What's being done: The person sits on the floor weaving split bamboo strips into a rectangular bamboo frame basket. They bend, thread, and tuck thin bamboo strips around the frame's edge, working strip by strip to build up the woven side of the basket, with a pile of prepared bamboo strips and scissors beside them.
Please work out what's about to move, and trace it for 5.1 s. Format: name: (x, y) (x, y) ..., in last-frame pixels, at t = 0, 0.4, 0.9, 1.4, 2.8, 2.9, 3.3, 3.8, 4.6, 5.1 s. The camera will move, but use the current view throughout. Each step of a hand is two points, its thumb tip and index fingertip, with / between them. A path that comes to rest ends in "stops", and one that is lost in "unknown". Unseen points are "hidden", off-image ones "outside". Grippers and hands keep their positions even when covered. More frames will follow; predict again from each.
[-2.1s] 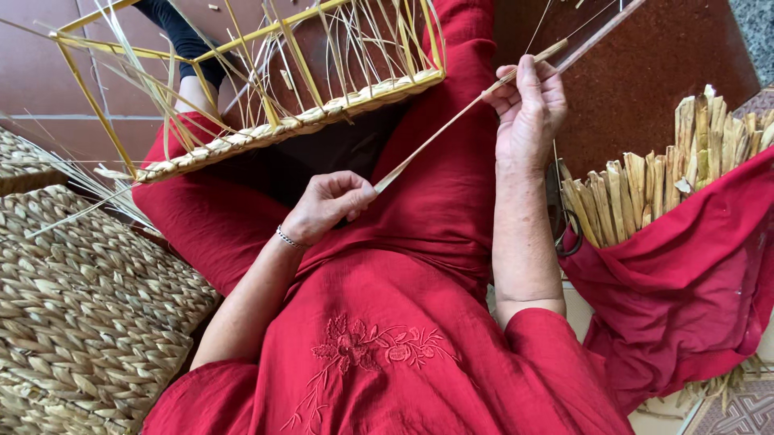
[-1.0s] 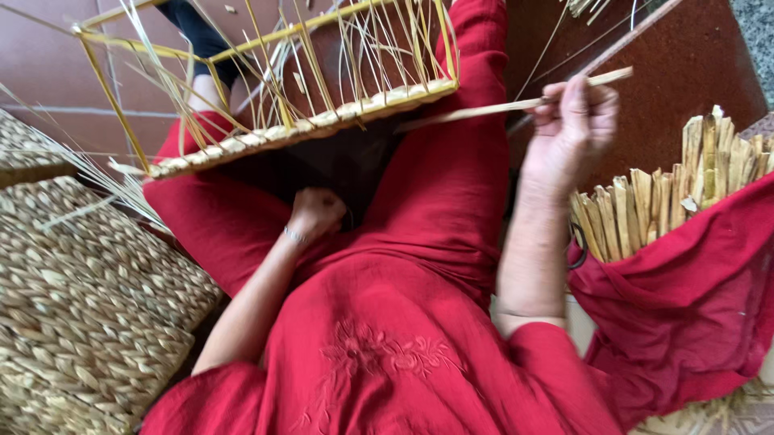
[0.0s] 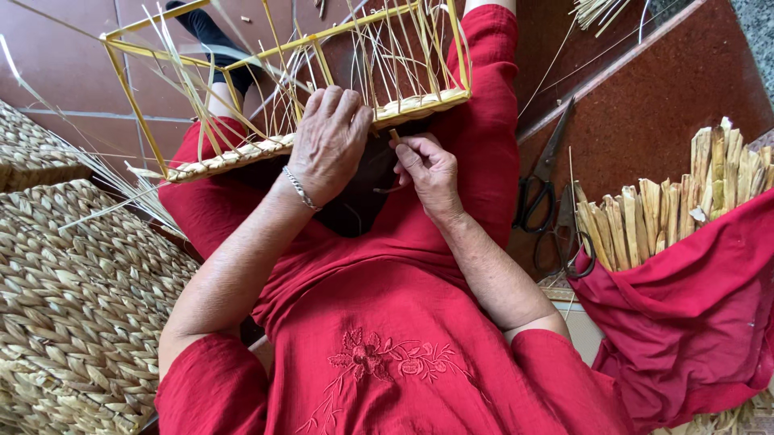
flat tan weaving strip: (397, 147) (393, 146) (382, 137) (382, 137) (379, 132) (379, 131) (395, 159) (428, 184) (388, 137) (387, 146)
left hand: (363, 129)/(365, 114) (366, 130)/(367, 126) (370, 117)/(366, 113) (375, 118)/(372, 113) (366, 128)/(372, 120) (370, 123)/(372, 113) (376, 122)/(375, 112) (369, 138)/(376, 122) (375, 134)/(376, 123) (365, 120)/(368, 96)
right hand: (401, 147)/(395, 141) (395, 147)/(393, 141) (373, 129)/(376, 138) (372, 122)/(377, 137) (380, 122)/(371, 133) (382, 123)/(372, 134) (383, 147)/(384, 144) (425, 152)/(411, 141) (394, 141)/(399, 152) (378, 118)/(377, 126)

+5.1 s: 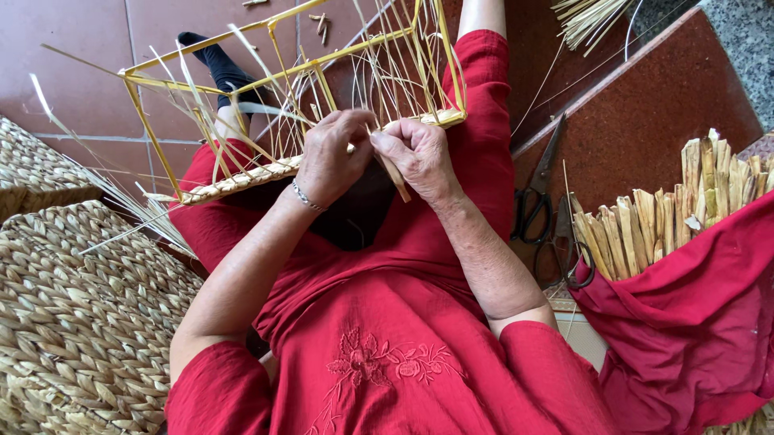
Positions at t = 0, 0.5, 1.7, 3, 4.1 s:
flat tan weaving strip: (387, 163) (357, 118) (349, 116) (341, 119) (424, 173)
left hand: (366, 139)/(368, 116) (356, 112)/(358, 112) (374, 123)/(377, 117) (382, 135)/(382, 126) (357, 140)/(370, 88)
right hand: (378, 136)/(378, 145) (391, 147)/(396, 155) (383, 142)/(392, 156) (387, 146)/(400, 146) (444, 189)/(450, 191)

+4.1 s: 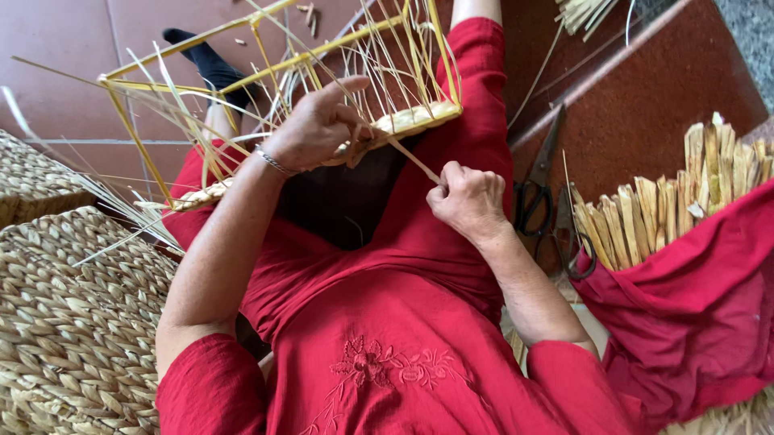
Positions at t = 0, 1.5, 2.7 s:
flat tan weaving strip: (421, 166) (447, 167) (413, 189)
left hand: (351, 135)/(362, 80) (362, 144)/(371, 129) (378, 139)/(373, 132)
right hand: (441, 181)/(447, 183) (394, 142)/(408, 140) (396, 178)/(413, 185)

